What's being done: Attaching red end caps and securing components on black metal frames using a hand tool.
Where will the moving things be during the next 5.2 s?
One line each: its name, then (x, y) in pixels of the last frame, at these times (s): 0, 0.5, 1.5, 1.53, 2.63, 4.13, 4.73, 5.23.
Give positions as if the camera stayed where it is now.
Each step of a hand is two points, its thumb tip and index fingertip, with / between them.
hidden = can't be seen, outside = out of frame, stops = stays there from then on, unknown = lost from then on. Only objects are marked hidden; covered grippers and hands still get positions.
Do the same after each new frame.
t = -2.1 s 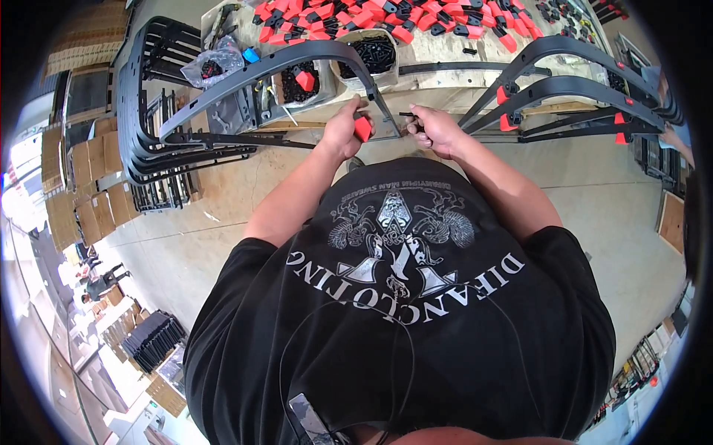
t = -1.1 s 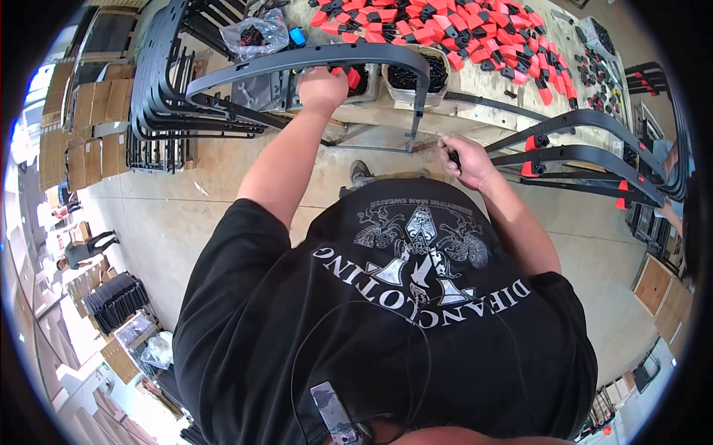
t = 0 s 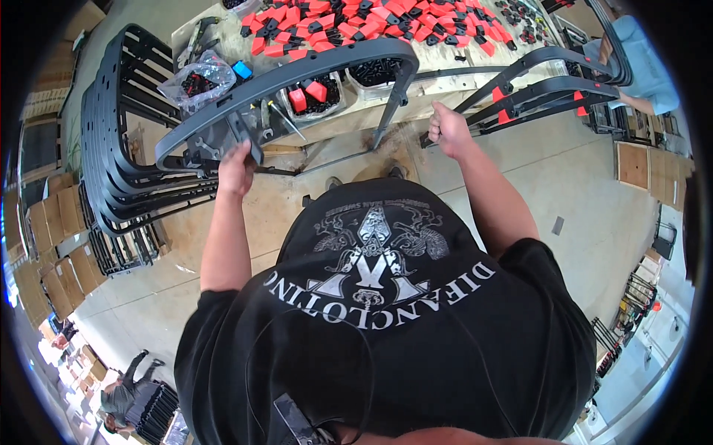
short black bracket: (245, 137) (296, 207) (355, 135) (356, 132) (353, 126) (356, 111) (363, 96) (354, 107)
long curved black bar: (466, 70) (461, 70) (507, 103) (507, 103) (517, 76) (463, 84) stops
left hand: (246, 143)/(252, 142) (305, 215)/(299, 201) (365, 125)/(369, 135) (365, 123)/(371, 133) (368, 120)/(364, 121) (373, 102)/(374, 113) (387, 93)/(374, 100) (375, 100)/(369, 115)
right hand: (432, 103)/(433, 115) (426, 65)/(436, 75) (499, 160)/(505, 165) (499, 166)/(506, 172) (532, 147)/(537, 146) (512, 128)/(516, 123) (509, 122)/(514, 119) (511, 125)/(520, 122)

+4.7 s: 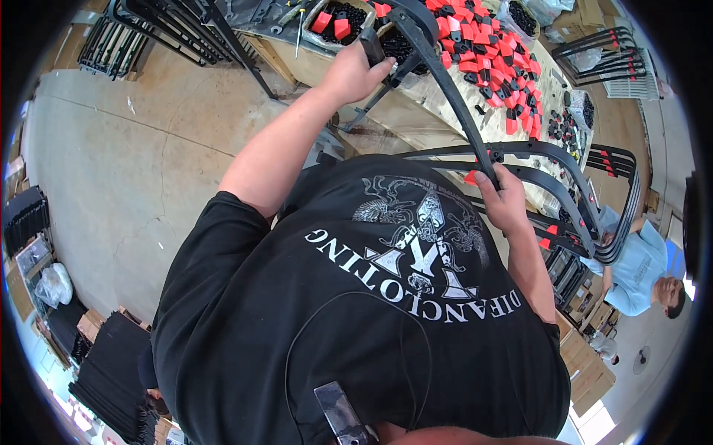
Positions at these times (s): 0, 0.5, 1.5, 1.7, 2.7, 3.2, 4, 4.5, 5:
short black bracket: (373, 51) (358, 53) (364, 56) (366, 58) (359, 100) (377, 110) (275, 9) (272, 20) hidden
long curved black bar: (462, 111) (460, 112) (444, 109) (442, 89) (466, 80) (487, 115) (462, 151) (446, 134) (491, 133)
left hand: (393, 64)/(379, 64) (379, 61)/(363, 71) (384, 67)/(371, 74) (387, 68)/(372, 75) (369, 105)/(362, 100) (388, 120)/(386, 94) (282, 16)/(271, 17) (266, 43)/(267, 35) (252, 76)/(253, 73)
right hand: (476, 175)/(484, 179) (476, 179)/(486, 188) (475, 174)/(483, 180) (478, 146)/(492, 153) (494, 139)/(508, 152) (490, 184)/(490, 192) (443, 204)/(438, 218) (430, 148)/(422, 159) (465, 116)/(460, 124)

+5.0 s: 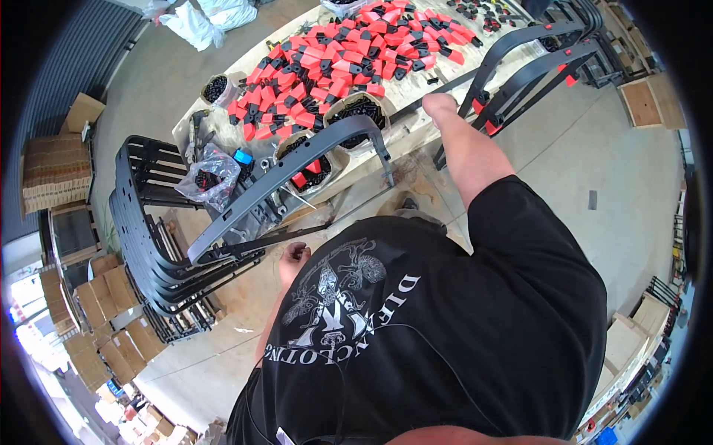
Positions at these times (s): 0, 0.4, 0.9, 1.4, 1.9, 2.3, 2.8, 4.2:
red and black end cap: (299, 179) (299, 179) (299, 179) (316, 189) (335, 201) (390, 186) (399, 177) (392, 164)
long curved black bar: (455, 83) (438, 89) stops
handful of black bolts: hidden (419, 143) (418, 156) (436, 167) (430, 176) (426, 166) (408, 158) (406, 170)
left hand: (308, 248)/(305, 245) (316, 232)/(312, 231) (333, 186)/(325, 184) (300, 167)/(284, 162) (329, 188)/(334, 187) (399, 170)/(398, 172) (399, 168)/(398, 159) (389, 182)/(379, 175)
right hand: (430, 96)/(435, 102) (420, 131)/(413, 130) (410, 141)/(401, 150) (424, 157)/(419, 157) (423, 162)/(413, 163) (418, 154)/(412, 154) (395, 145)/(393, 150) (394, 146)/(383, 164)

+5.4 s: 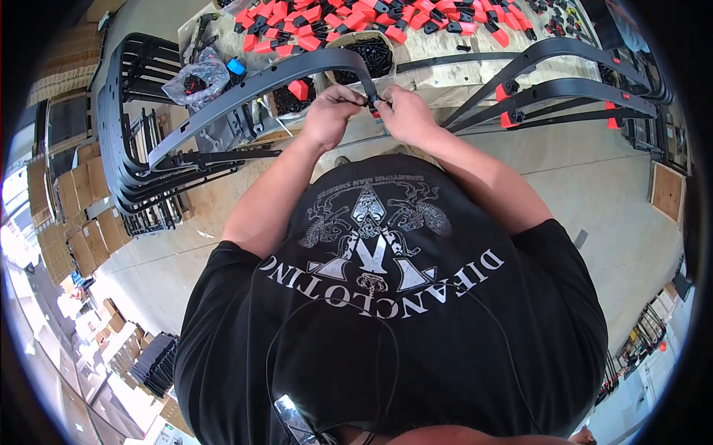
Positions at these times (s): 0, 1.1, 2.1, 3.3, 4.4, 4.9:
red and black end cap: (297, 89) (297, 89) (273, 170) (245, 148) (235, 157) (232, 158)
handful of black bolts: hidden (396, 106) (245, 185) (206, 180) (209, 176) (209, 182)
left hand: (358, 105)/(354, 101) (349, 98)/(346, 94) (244, 193)/(249, 182) (205, 167)/(209, 170) (204, 160)/(210, 160) (210, 177)/(209, 167)
right hand: (378, 105)/(387, 102) (381, 107)/(388, 101) (247, 171)/(239, 181) (222, 172)/(231, 161) (212, 179)/(223, 168) (220, 173)/(229, 169)

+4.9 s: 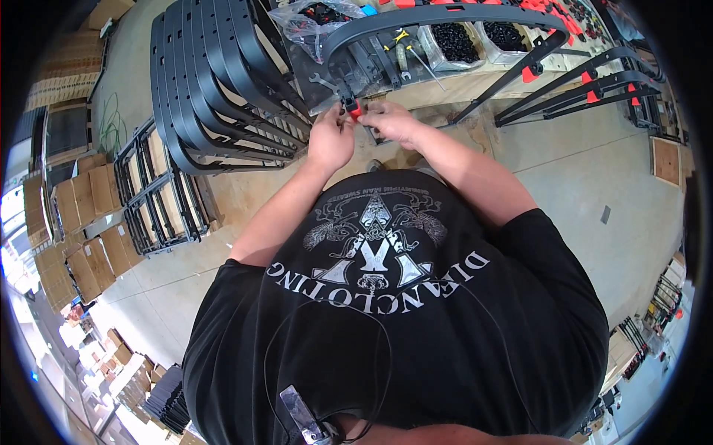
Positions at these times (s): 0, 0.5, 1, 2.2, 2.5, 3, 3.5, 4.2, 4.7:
yellow T-handle hex key: (408, 49) (408, 49) (408, 49) (408, 49) (408, 49) (408, 49) (408, 49) (422, 64) (420, 91)
silver ratchet wrench: (402, 59) (402, 59) (402, 59) (402, 59) (402, 59) (402, 59) (406, 59) (411, 59) (434, 89)
handful of black bolts: (349, 123) (367, 123) hidden hidden hidden hidden hidden hidden hidden
left hand: (349, 118)/(343, 108) (373, 129)/(373, 116) (360, 121)/(364, 110) (344, 102)/(336, 109) (343, 104)/(337, 111) (344, 104)/(338, 110) (341, 104)/(334, 111) (349, 109)/(340, 113) (415, 96)/(410, 86)
right hand: (360, 116)/(361, 117) (388, 81)/(359, 105) (371, 115)/(367, 118) (354, 83)/(358, 105) (355, 84)/(359, 109) (353, 90)/(355, 98) (377, 58)/(395, 54) (399, 59)/(399, 60) (435, 105)/(424, 107)

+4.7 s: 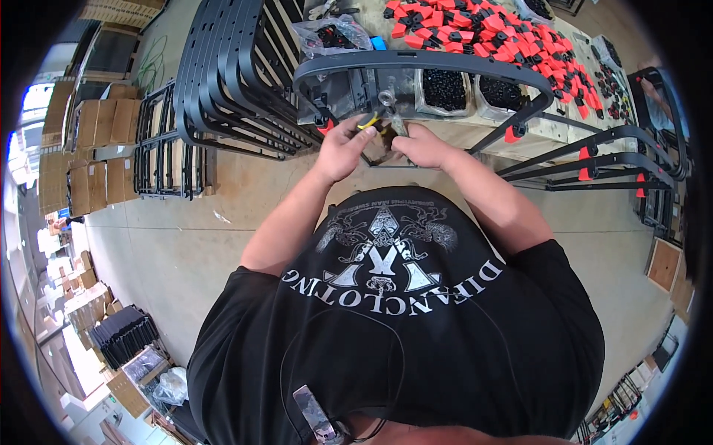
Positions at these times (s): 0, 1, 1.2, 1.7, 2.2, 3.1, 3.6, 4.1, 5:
yellow T-handle hex key: (372, 127) (278, 144) (279, 144) (278, 139) (277, 140) (281, 136) (286, 134) (279, 137) (280, 137)
silver ratchet wrench: (399, 128) (403, 176) (402, 183) (382, 181) (351, 147) (337, 138) (338, 143) (325, 155) (331, 153)
left hand: (372, 131)/(375, 121) (305, 116)/(309, 121) (306, 120)/(312, 125) (310, 112)/(316, 116) (310, 115)/(314, 113) (315, 118)/(314, 122) (320, 115)/(318, 117) (313, 117)/(311, 121) (313, 119)/(311, 122)
right hand: (393, 143)/(386, 142) (397, 171)/(405, 172) (396, 180)/(405, 180) (380, 178)/(384, 183) (346, 142)/(349, 141) (334, 145)/(342, 145) (338, 143)/(343, 141) (320, 140)/(324, 146) (329, 149)/(329, 155)

